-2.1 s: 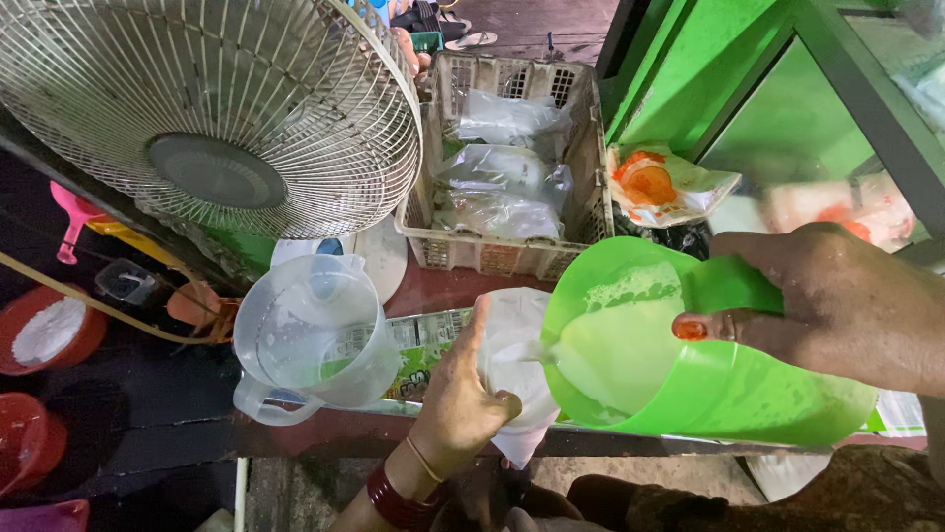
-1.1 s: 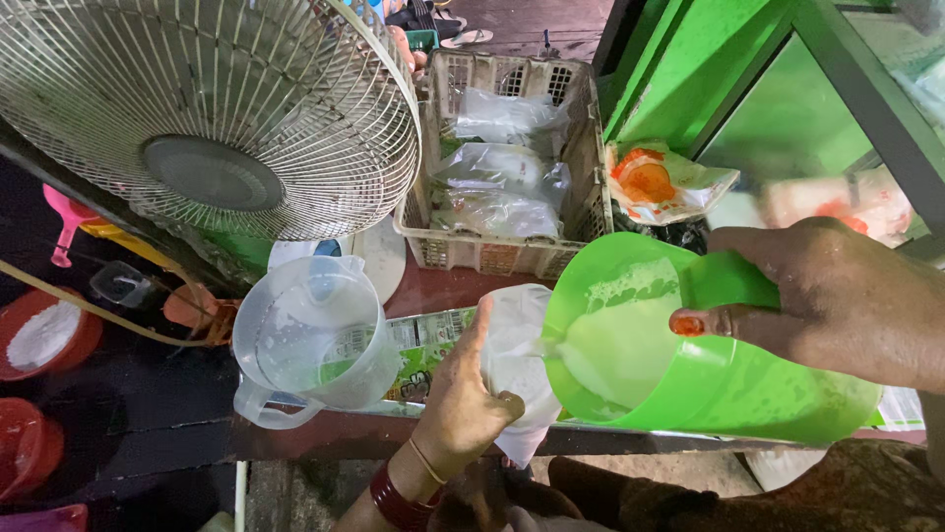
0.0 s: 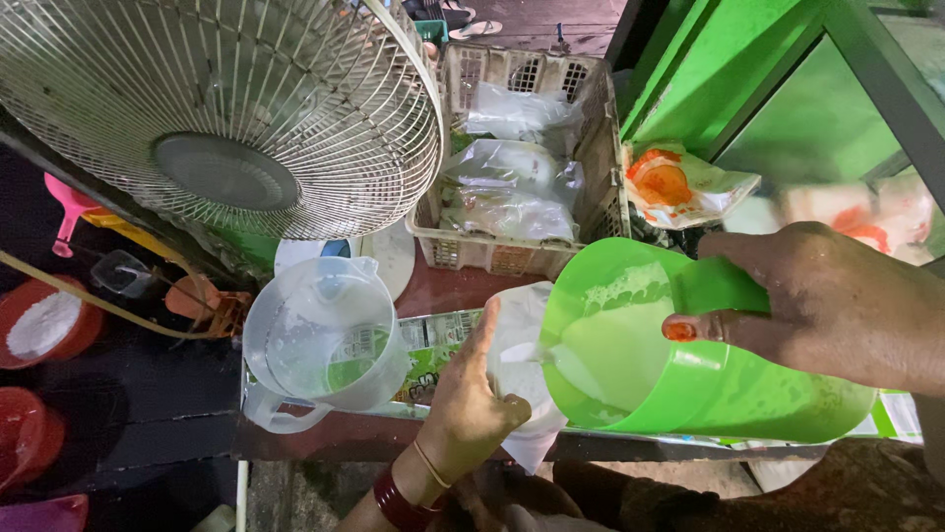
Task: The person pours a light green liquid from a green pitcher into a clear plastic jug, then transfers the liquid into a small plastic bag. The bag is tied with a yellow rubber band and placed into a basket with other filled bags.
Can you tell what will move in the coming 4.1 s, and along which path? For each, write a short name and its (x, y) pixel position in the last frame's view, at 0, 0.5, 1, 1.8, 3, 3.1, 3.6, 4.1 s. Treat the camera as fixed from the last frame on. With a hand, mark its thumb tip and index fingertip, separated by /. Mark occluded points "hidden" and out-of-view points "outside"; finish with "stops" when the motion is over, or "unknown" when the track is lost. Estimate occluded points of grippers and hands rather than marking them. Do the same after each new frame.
green plastic pitcher: (701, 349) (699, 343) (707, 348) (719, 353) (738, 365) (737, 369) (731, 350) (750, 357)
right hand: (681, 339)/(704, 304) (670, 335)/(703, 304) (688, 339)/(710, 301) (703, 345)/(718, 306) (707, 353)/(734, 317) (707, 355)/(734, 320) (712, 338)/(736, 299) (721, 340)/(751, 312)

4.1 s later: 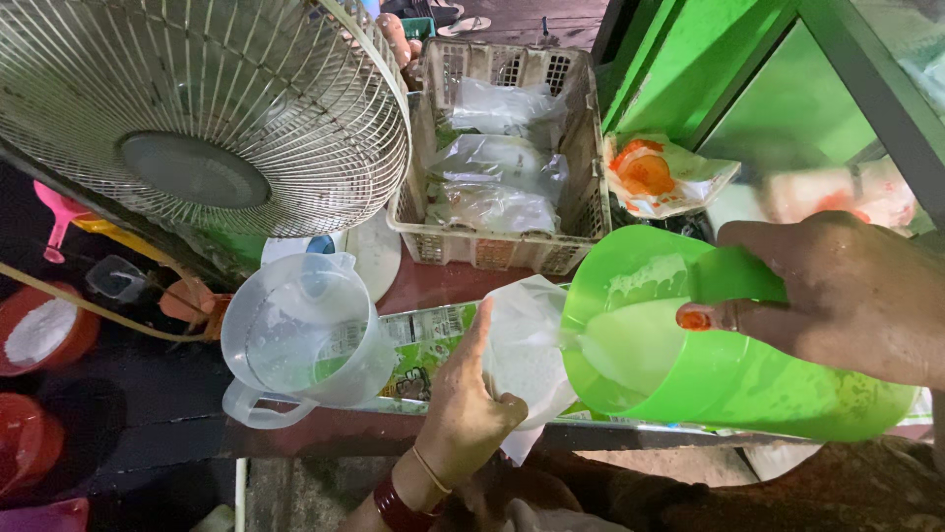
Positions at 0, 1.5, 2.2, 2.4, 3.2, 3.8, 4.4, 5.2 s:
green plastic pitcher: (727, 341) (719, 357) (727, 349) (721, 356) (711, 341) (709, 334) (714, 359) (709, 349)
right hand: (696, 325)/(728, 297) (685, 345)/(711, 302) (690, 334)/(721, 300) (680, 342)/(707, 301) (676, 330)/(710, 290) (666, 322)/(696, 270) (681, 347)/(692, 290) (666, 341)/(690, 289)

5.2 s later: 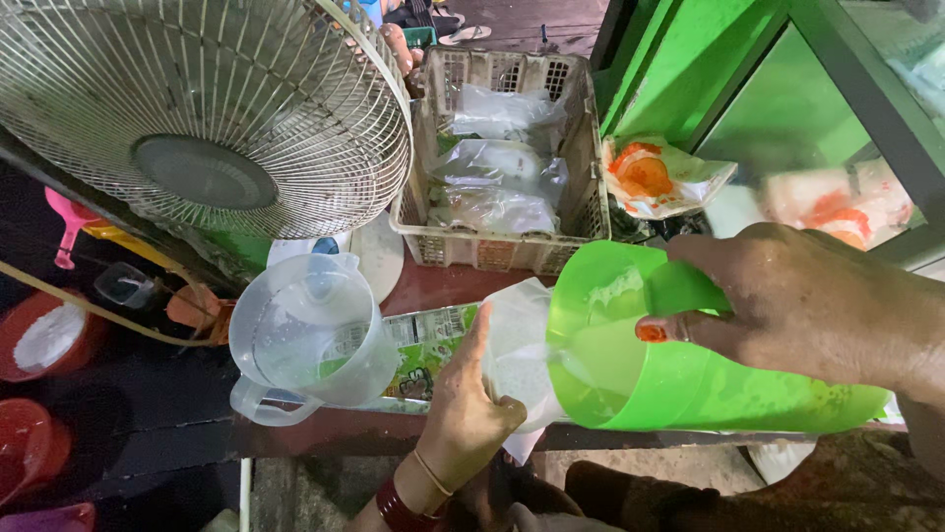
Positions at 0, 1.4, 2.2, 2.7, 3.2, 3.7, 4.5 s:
green plastic pitcher: (706, 344) (704, 328) (698, 322) (701, 317) (700, 308) (698, 289) (640, 285)
left hand: (509, 406)/(480, 299) (504, 403)/(477, 299) (505, 404)/(477, 299) (509, 403)/(483, 298) (506, 403)/(482, 298) (508, 403)/(484, 299) (521, 387)/(508, 335)
right hand: (663, 337)/(686, 285) (663, 324)/(694, 272) (640, 326)/(673, 274) (644, 330)/(683, 287) (628, 336)/(660, 290) (573, 351)/(597, 287) (506, 448)/(492, 408)

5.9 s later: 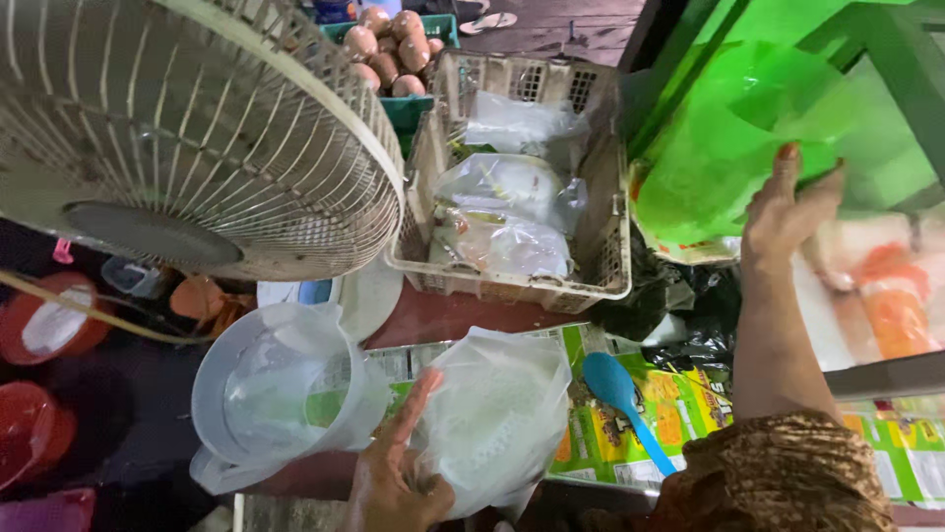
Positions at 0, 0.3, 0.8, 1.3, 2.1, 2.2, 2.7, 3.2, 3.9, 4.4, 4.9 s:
small clear plastic bag: (495, 418) (495, 415) (502, 415) (513, 433) (523, 431) (520, 430) (518, 430) (521, 429) (483, 443) (490, 438) (504, 423)
left hand: (434, 481)/(427, 375) (440, 477)/(431, 365) (453, 474)/(449, 364) (444, 434)/(455, 396) (472, 403)/(472, 380) (471, 404)/(472, 392) (484, 405)/(482, 391) (514, 413)/(509, 395) (508, 447)/(511, 428) (502, 466)/(506, 439) (516, 450)/(521, 413)
right hand: (796, 117)/(851, 104) (759, 204)/(886, 141) (596, 408)/(536, 376) (635, 429)/(606, 407) (622, 430)/(607, 414) (619, 424)/(601, 398) (544, 405)/(547, 391) (541, 396)/(546, 379) (497, 429)/(472, 393) (531, 471)/(486, 396) (450, 235)/(431, 219)

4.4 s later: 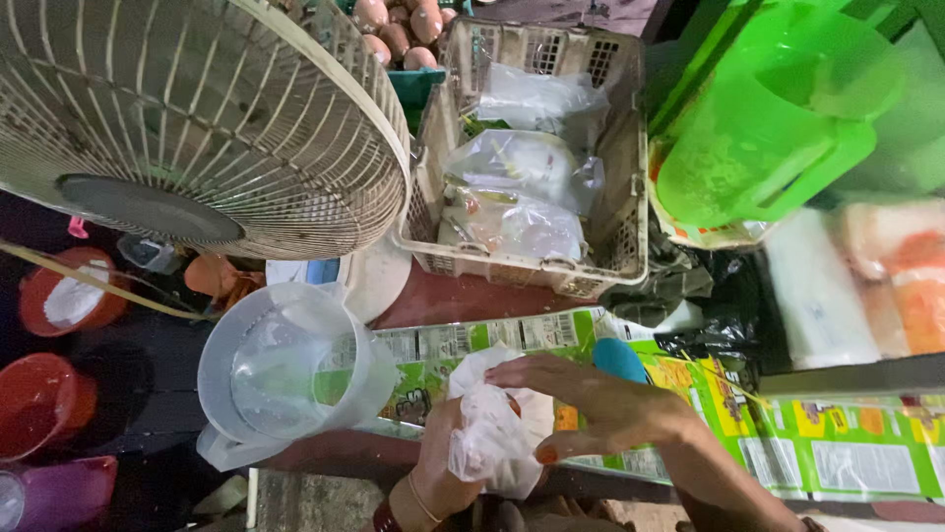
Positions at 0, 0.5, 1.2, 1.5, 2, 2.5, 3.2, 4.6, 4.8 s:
small clear plastic bag: (498, 421) (512, 405) (505, 396) (503, 396) (505, 396) (506, 399) (501, 412) stops
yellow tying strip: hidden hidden hidden hidden hidden (522, 114) (517, 316) (528, 369) (528, 375)
pack of clear plastic bags: (521, 168) (521, 168) (523, 158) (532, 145) (555, 125) (552, 143) stops
left hand: (509, 449)/(514, 423) (524, 433)/(530, 397) (511, 396)/(517, 371) (511, 397)/(516, 372) (515, 395)/(518, 370) (510, 398)/(510, 373) (500, 394)/(496, 371) (513, 356)/(507, 346) (512, 353)/(510, 343)
right hand: (538, 455)/(494, 380) (461, 214)/(442, 198) (473, 191)/(461, 168) (482, 180)/(504, 112) (512, 139)/(522, 132) (503, 108)/(504, 103) (545, 343)/(540, 325) (530, 372)/(530, 360) (524, 380)/(525, 368)

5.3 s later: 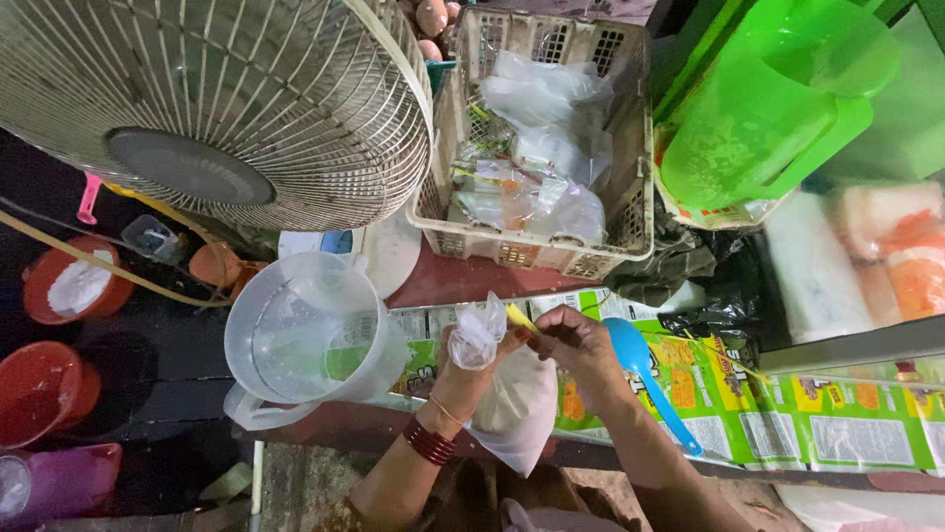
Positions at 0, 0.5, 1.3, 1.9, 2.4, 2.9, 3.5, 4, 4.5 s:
yellow tying strip: (532, 331) (548, 358) (543, 358) (546, 374) (545, 378) (549, 381) (530, 344) (535, 357) (540, 359)
left hand: (517, 341)/(537, 321) (506, 347)/(532, 325) (534, 355)/(524, 343) (520, 354)/(546, 340) (529, 347)/(511, 319) (503, 341)/(515, 323) (498, 354)/(521, 331) (494, 365)/(511, 337) (523, 367)/(506, 346)
right hand: (534, 338)/(533, 326) (545, 339)/(542, 328) (536, 342)/(541, 340) (540, 353)/(542, 342) (537, 363)/(528, 358) (573, 409)/(571, 400) (543, 372)/(551, 328) (552, 377)/(561, 364) (551, 362)/(551, 358)

